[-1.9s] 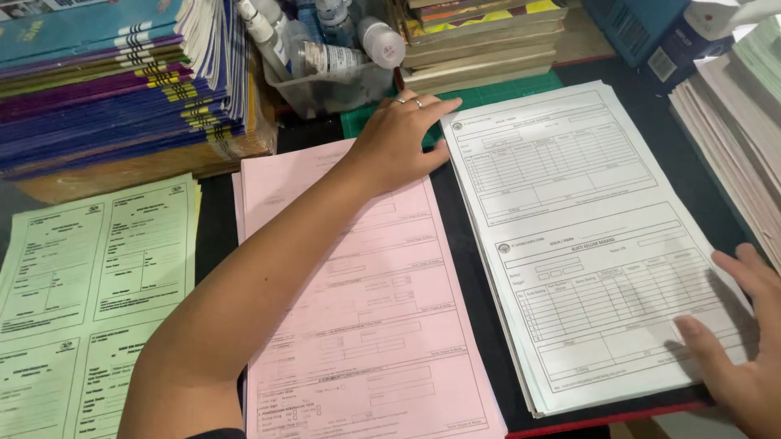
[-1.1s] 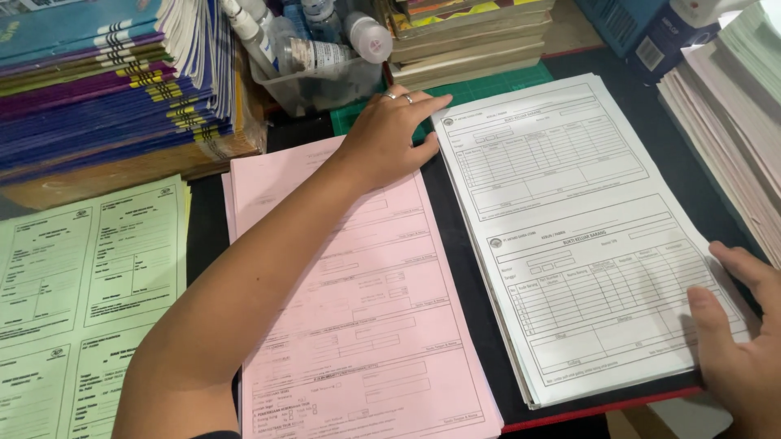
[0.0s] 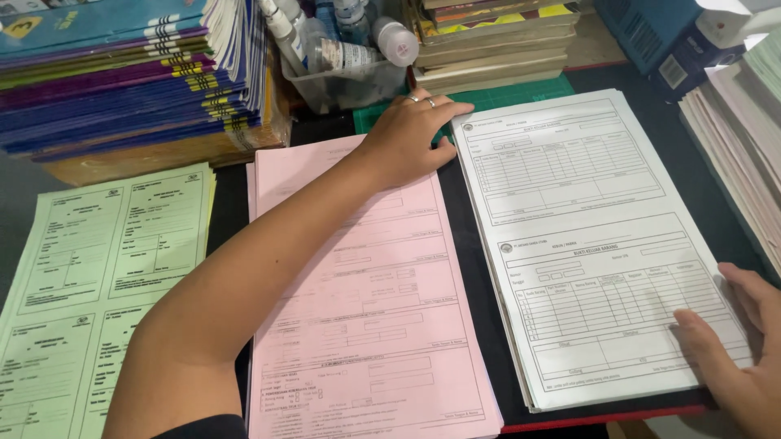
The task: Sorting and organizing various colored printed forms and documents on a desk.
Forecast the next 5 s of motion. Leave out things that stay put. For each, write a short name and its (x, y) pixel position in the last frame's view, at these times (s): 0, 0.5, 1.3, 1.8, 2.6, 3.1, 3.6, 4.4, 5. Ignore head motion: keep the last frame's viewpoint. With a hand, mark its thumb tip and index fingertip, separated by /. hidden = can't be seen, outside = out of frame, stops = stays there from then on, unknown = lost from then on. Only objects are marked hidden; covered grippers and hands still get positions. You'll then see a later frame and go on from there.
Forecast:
light blue grid form: hidden hidden outside outside outside (765, 223) (638, 257) (614, 259) (605, 255)
left hand: (443, 140)/(471, 107) (437, 140)/(476, 109) (737, 149)/outside outside outside (551, 192)/(586, 195) (495, 241)/(512, 241) (489, 288)/(534, 187) (476, 231)/(542, 102)
right hand: (678, 322)/(726, 268) (684, 327)/(730, 264) (705, 329)/(736, 279) (695, 335)/(750, 276) (681, 332)/(751, 271) (707, 348)/(749, 297) (762, 405)/outside (661, 368)/(742, 293) (631, 411)/(741, 282)

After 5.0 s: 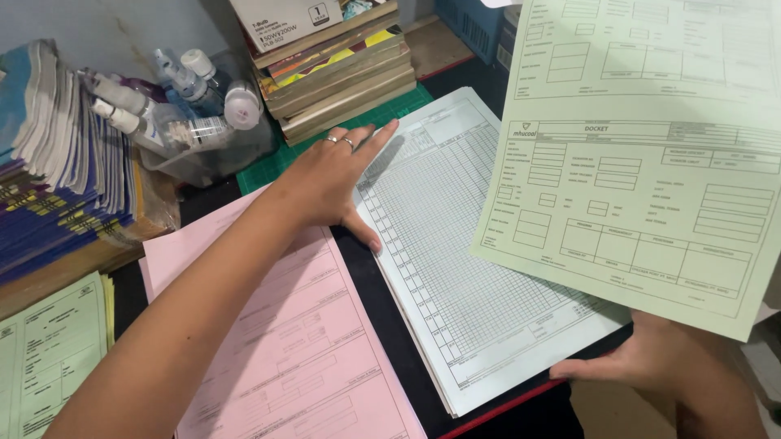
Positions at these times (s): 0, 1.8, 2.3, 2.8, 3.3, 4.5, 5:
light blue grid form: (470, 250) outside stops
green docket form: (635, 146) (540, 195) (474, 229) (298, 327) outside outside outside
left hand: (377, 255)/(393, 122) (478, 170)/(484, 116) (349, 168)/(377, 141) outside/(134, 432) outside outside outside

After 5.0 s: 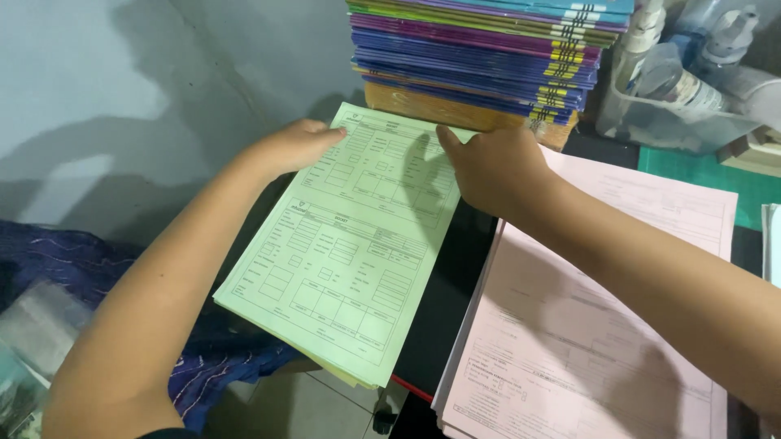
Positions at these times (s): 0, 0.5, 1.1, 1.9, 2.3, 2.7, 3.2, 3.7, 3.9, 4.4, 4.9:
left hand: (346, 127)/(335, 140) (326, 140)/(300, 141) (252, 250)/(257, 284) (260, 241)/(258, 281) (259, 239)/(241, 219) outside/(492, 319) outside/(510, 340) (485, 429)/(520, 295) (487, 423)/(528, 294) outside unknown
right hand: (472, 167)/(450, 134) (470, 175)/(446, 136) (408, 332)/(352, 281) (395, 397)/(349, 343) (430, 429)/(375, 387) outside/(697, 375) outside/(715, 400) outside/(722, 400) outside outside outside

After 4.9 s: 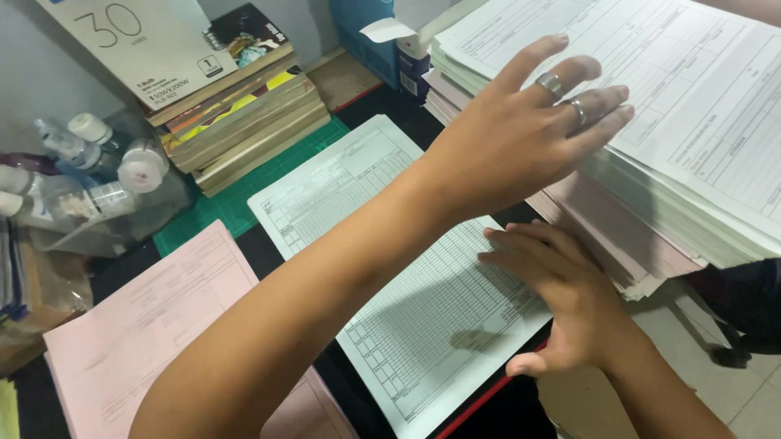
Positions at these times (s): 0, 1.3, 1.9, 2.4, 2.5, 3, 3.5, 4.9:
white voucher form: (659, 79) (649, 105) (499, 220) (406, 276) (403, 275) (389, 275) (391, 270) (408, 257)
left hand: (581, 128)/(622, 114) (563, 81)/(560, 109) (371, 223)/(356, 242) (307, 271)/(300, 292) (307, 274)/(300, 292) (299, 281)/(296, 291) (332, 360)/(315, 269) (348, 126)/(381, 115)
right hand: (503, 374)/(483, 257) (486, 362)/(476, 249) (529, 327)/(515, 236) (585, 309)/(580, 231) (576, 303)/(576, 231) (568, 286)/(560, 240) (512, 413)/(496, 280) (492, 384)/(498, 259)

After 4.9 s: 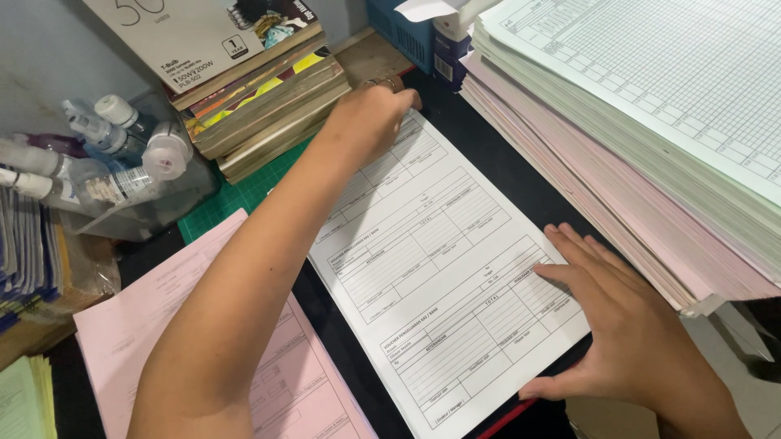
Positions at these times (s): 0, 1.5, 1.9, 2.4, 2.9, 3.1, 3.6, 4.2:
white voucher form: (437, 262) (422, 271) (425, 317) stops
light blue grid form: (665, 73) (665, 73) (665, 73) (725, 73) (707, 90) (695, 93) (497, 246) (425, 284)
green docket form: hidden hidden hidden hidden hidden hidden (616, 119) (534, 197)
left hand: (374, 114)/(410, 103) (372, 128)/(367, 120) (612, 118)/(678, 91) (642, 128)/(688, 139) (631, 143)/(676, 130) (613, 112)/(666, 106) (381, 287)/(390, 283) (344, 320)/(346, 326)
right hand: (520, 400)/(535, 268) (515, 402)/(526, 260) (531, 405)/(536, 260) (525, 397)/(538, 263) (524, 394)/(536, 261) (521, 386)/(533, 258) (540, 343)/(569, 232) (600, 342)/(622, 219)

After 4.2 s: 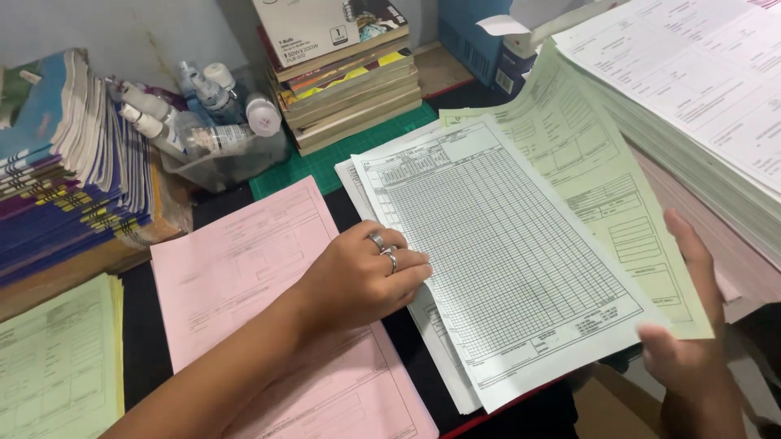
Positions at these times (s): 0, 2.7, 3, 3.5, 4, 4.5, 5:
light blue grid form: (494, 250) (429, 176) stops
green docket form: (598, 189) (355, 344) (196, 418) outside outside outside outside
left hand: (420, 271)/(421, 275) (204, 329)/(243, 248) outside/(71, 402) outside outside outside outside
right hand: (648, 312)/(674, 217) (538, 244)/(498, 152) (332, 241)/(300, 206) (40, 339)/(29, 332) (67, 325)/(67, 312) (97, 301)/(100, 298) (95, 305)/(92, 302)

